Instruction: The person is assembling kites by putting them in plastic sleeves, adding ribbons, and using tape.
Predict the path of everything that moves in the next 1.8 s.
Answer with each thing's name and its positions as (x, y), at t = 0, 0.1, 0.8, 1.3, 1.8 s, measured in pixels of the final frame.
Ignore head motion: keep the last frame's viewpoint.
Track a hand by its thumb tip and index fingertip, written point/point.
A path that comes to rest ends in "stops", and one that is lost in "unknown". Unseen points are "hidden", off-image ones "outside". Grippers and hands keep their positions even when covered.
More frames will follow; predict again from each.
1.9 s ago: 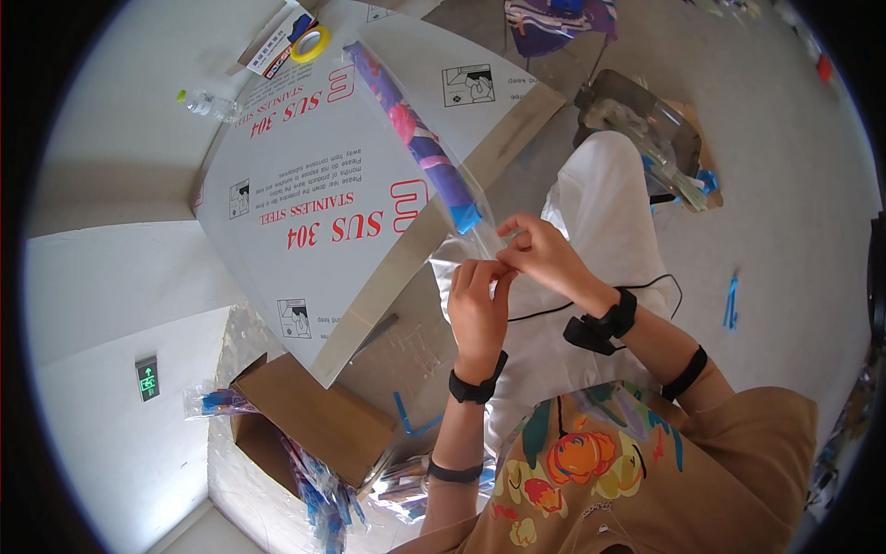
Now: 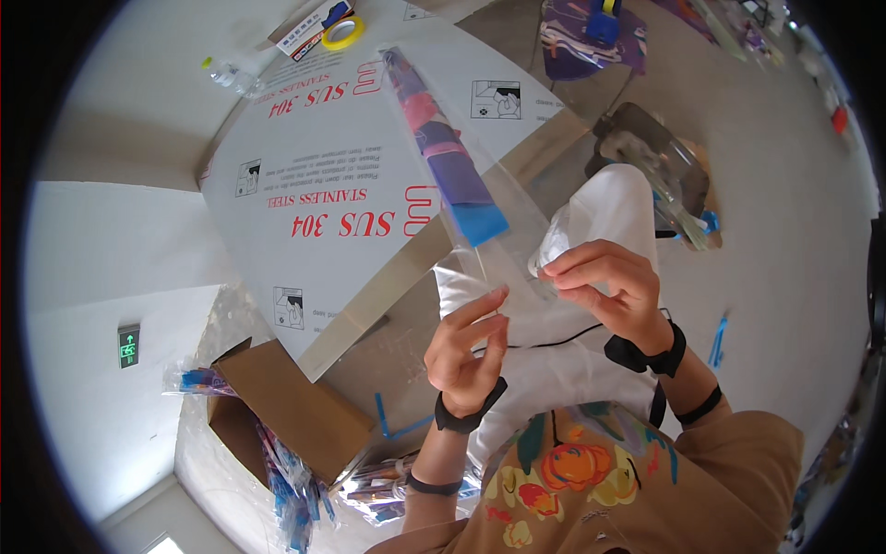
rolled purple kite in clear plastic sleeve: (448, 163) (453, 166) (454, 175) (479, 198) (281, 428)
left hand: (505, 319)/(497, 315) (508, 323)/(501, 319) (501, 302)/(497, 301) (554, 328)/(548, 340) (304, 441)/(301, 427)
right hand: (560, 289)/(558, 282) (564, 291)/(564, 283) (550, 288)/(560, 283) (538, 306)/(531, 272) (479, 332)/(459, 293)

